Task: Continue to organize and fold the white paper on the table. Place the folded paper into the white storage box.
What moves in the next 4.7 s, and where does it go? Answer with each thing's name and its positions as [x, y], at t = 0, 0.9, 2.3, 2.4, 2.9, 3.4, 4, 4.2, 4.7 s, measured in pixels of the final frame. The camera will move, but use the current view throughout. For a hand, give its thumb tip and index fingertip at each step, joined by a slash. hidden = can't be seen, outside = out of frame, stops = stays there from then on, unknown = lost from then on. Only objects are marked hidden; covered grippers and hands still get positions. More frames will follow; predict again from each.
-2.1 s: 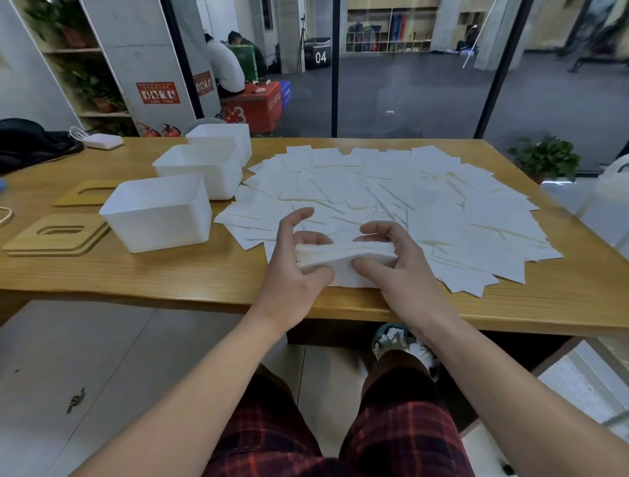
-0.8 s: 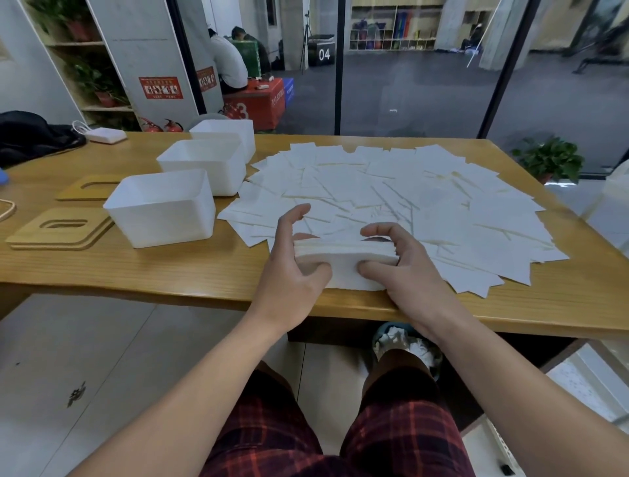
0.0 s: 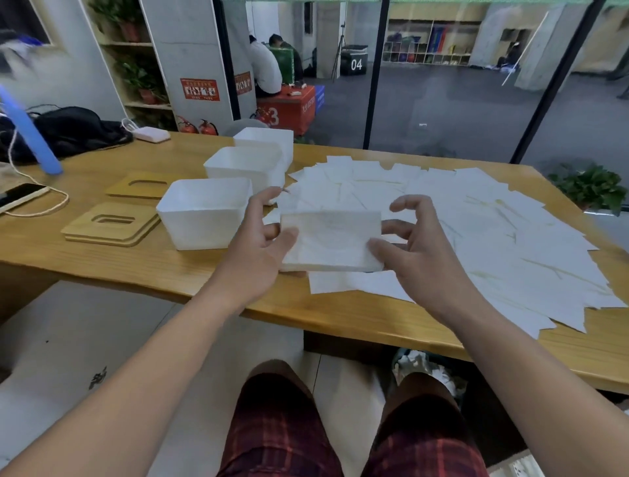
stack of white tissues: [331, 240] [206, 185] [204, 204] stops
white tissue sheet: hidden hidden hidden [333, 265] [369, 268] [388, 252] [404, 246] [401, 249] [417, 244]
white tissue sheet: hidden hidden hidden hidden hidden [354, 268] [354, 268] [354, 268] [333, 253]
left hand: [291, 227]/[280, 188] [173, 178]/[181, 171] [265, 202]/[271, 206] [293, 225]/[299, 231] [359, 269]/[346, 277] [360, 237]/[346, 276] [365, 247]/[363, 241] [368, 287]/[350, 263] [333, 258]/[333, 261]
right hand: [373, 238]/[388, 210] [225, 179]/[225, 168] [294, 223]/[291, 216] [322, 248]/[321, 240] [361, 291]/[368, 280] [382, 275]/[381, 276] [416, 246]/[416, 233] [415, 254]/[415, 240] [408, 259]/[411, 246]

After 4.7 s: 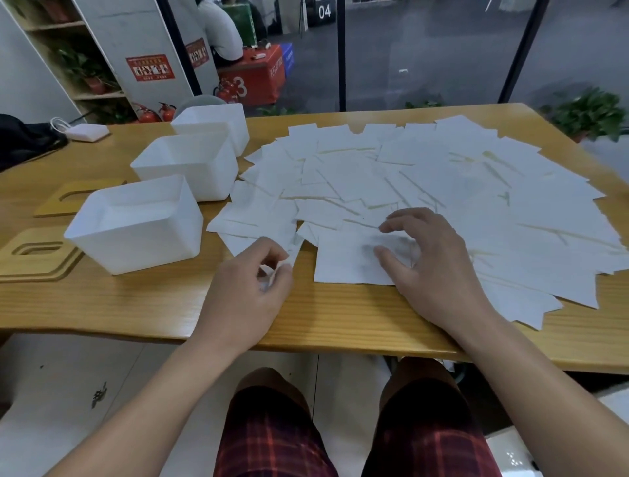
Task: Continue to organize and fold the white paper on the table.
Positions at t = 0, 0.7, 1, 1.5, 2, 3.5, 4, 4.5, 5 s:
white tissue sheet: [277, 268] [319, 226] [325, 219] [337, 212] [362, 246] [357, 251] [357, 251] [357, 251] hidden
white tissue sheet: hidden hidden hidden hidden hidden [359, 189] [364, 193] [359, 235] [361, 258]
left hand: [288, 264]/[288, 269] [296, 208]/[299, 207] [290, 200]/[296, 203] [292, 195]/[295, 193] [333, 219]/[329, 207] [342, 185]/[347, 188] [354, 194]/[359, 182] [330, 207]/[332, 205] [337, 234]/[337, 228]
right hand: [380, 249]/[383, 232] [380, 237]/[389, 194] [394, 225]/[388, 192] [394, 225]/[384, 196] [398, 232]/[409, 197] [378, 181]/[383, 176] [383, 187]/[376, 168] [383, 216]/[380, 211] [385, 237]/[388, 226]

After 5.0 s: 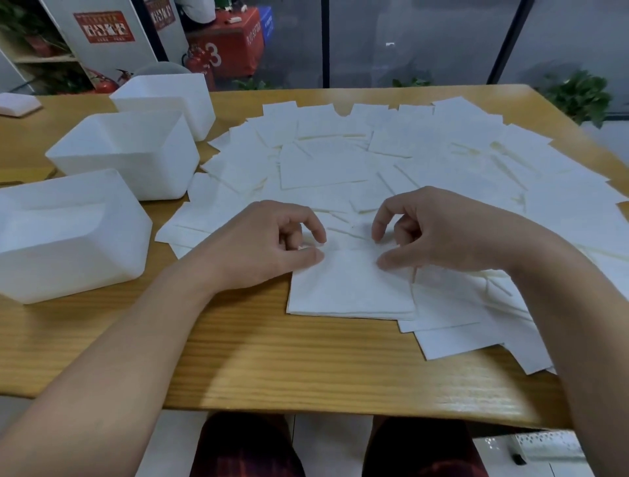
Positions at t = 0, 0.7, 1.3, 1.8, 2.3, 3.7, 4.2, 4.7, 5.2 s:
white tissue sheet: hidden [354, 206] [346, 210] [356, 279] [351, 285] [351, 285] hidden hidden hidden
white tissue sheet: hidden hidden hidden hidden [337, 207] [351, 235] [351, 279] stops
white tissue sheet: hidden hidden hidden hidden hidden hidden hidden [346, 208] [339, 223]
left hand: [321, 251]/[321, 244] [312, 225]/[319, 218] [303, 191]/[307, 195] [318, 249]/[331, 237] [311, 220]/[315, 220] [312, 203]/[319, 204] [323, 252]/[322, 240] [315, 224]/[323, 214] [314, 224]/[301, 213]
right hand: [381, 257]/[384, 242] [372, 215]/[366, 213] [385, 183]/[378, 172] [389, 253]/[393, 251] [371, 227]/[373, 227] [378, 207]/[368, 202] [376, 260]/[370, 239] [364, 226]/[373, 231] [374, 211]/[370, 214]

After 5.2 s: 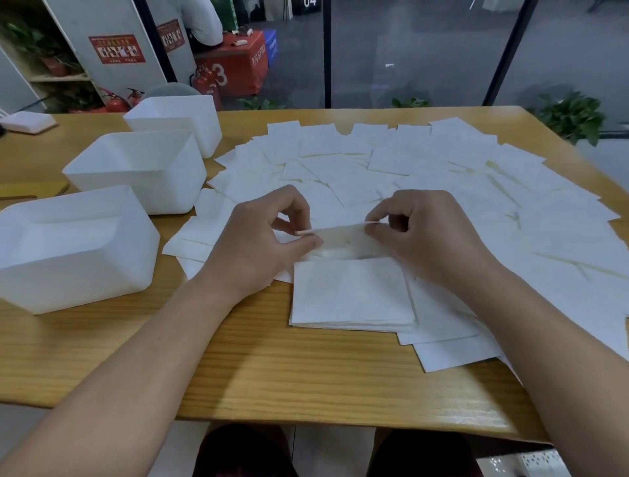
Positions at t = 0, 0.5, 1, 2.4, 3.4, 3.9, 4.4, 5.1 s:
white tissue sheet: [340, 238] [348, 237] [354, 289] [353, 290] [353, 290] [353, 290] hidden hidden
white tissue sheet: hidden hidden hidden [331, 243] [349, 210] [353, 275] [349, 295] [349, 295]
white tissue sheet: hidden hidden hidden hidden hidden hidden [342, 225] [335, 237]
left hand: [316, 238]/[304, 228] [299, 210]/[307, 213] [317, 265]/[327, 242] [289, 227]/[324, 205] [314, 216]/[319, 220] [315, 254]/[334, 203] [311, 234]/[316, 209] [305, 218]/[309, 218]
right hand: [374, 226]/[370, 230] [377, 205]/[371, 212] [372, 266]/[370, 254] [355, 227]/[355, 233] [378, 196]/[373, 198] [373, 246]/[367, 239] [371, 236]/[380, 230] [366, 228]/[365, 223]

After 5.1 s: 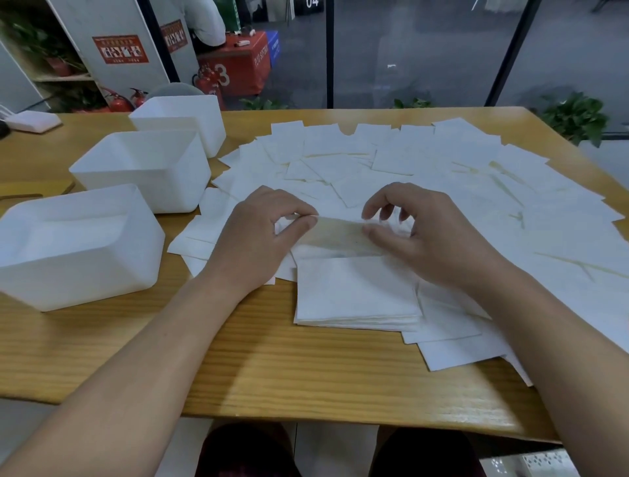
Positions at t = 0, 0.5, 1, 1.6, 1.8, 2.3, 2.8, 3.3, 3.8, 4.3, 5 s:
white tissue sheet: [339, 236] [354, 258] [356, 286] [356, 287] [356, 287] [356, 287] hidden hidden hidden hidden hidden
white tissue sheet: hidden hidden hidden [340, 224] [343, 235] [350, 227] [357, 282] [356, 283] [356, 283] [356, 283] hidden
white tissue sheet: hidden hidden hidden hidden hidden hidden hidden [339, 232] [337, 231] [349, 221] [356, 279]
left hand: [310, 217]/[314, 217] [317, 219]/[324, 212] [324, 241]/[326, 235] [306, 223]/[312, 225] [308, 216]/[317, 217] [312, 214]/[316, 211] [322, 254]/[333, 242] [315, 233]/[320, 229] [312, 219]/[314, 225] [333, 233]/[326, 210] [323, 256]/[336, 234]
right hand: [370, 227]/[370, 222] [385, 225]/[385, 233] [380, 249]/[390, 250] [372, 235]/[366, 230] [373, 229]/[367, 221] [378, 207]/[374, 211] [379, 253]/[378, 248] [361, 247]/[366, 243] [371, 233]/[372, 241] [374, 216]/[365, 214] [377, 269]/[371, 247]

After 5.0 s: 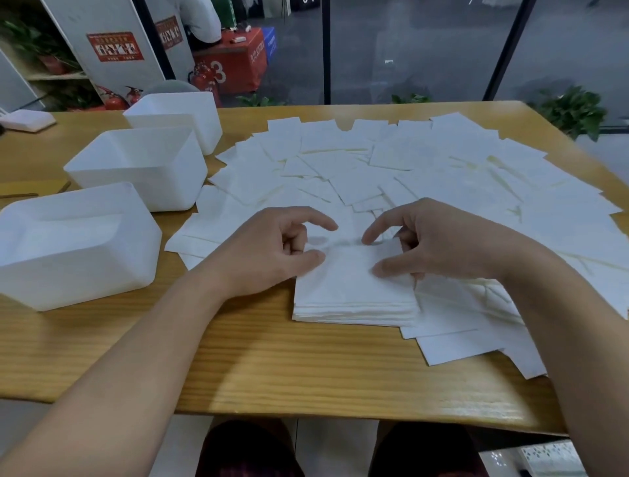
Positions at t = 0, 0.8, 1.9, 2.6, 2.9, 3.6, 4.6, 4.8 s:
white tissue sheet: hidden [316, 220] [336, 210] [342, 205] [355, 265] [352, 276] stops
white tissue sheet: hidden hidden hidden hidden hidden [326, 227] [312, 227] [310, 213]
left hand: [320, 253]/[334, 230] [318, 235]/[296, 192] [324, 230]/[325, 196] [304, 200]/[314, 186] [315, 257]/[336, 200] [309, 228]/[312, 205] [292, 201]/[288, 212] [276, 183]/[278, 192]
right hand: [375, 265]/[369, 242] [349, 234]/[346, 207] [355, 218]/[354, 217] [378, 196]/[375, 181] [378, 261]/[364, 231] [363, 237]/[362, 231] [359, 245]/[360, 235] [358, 240]/[356, 222]

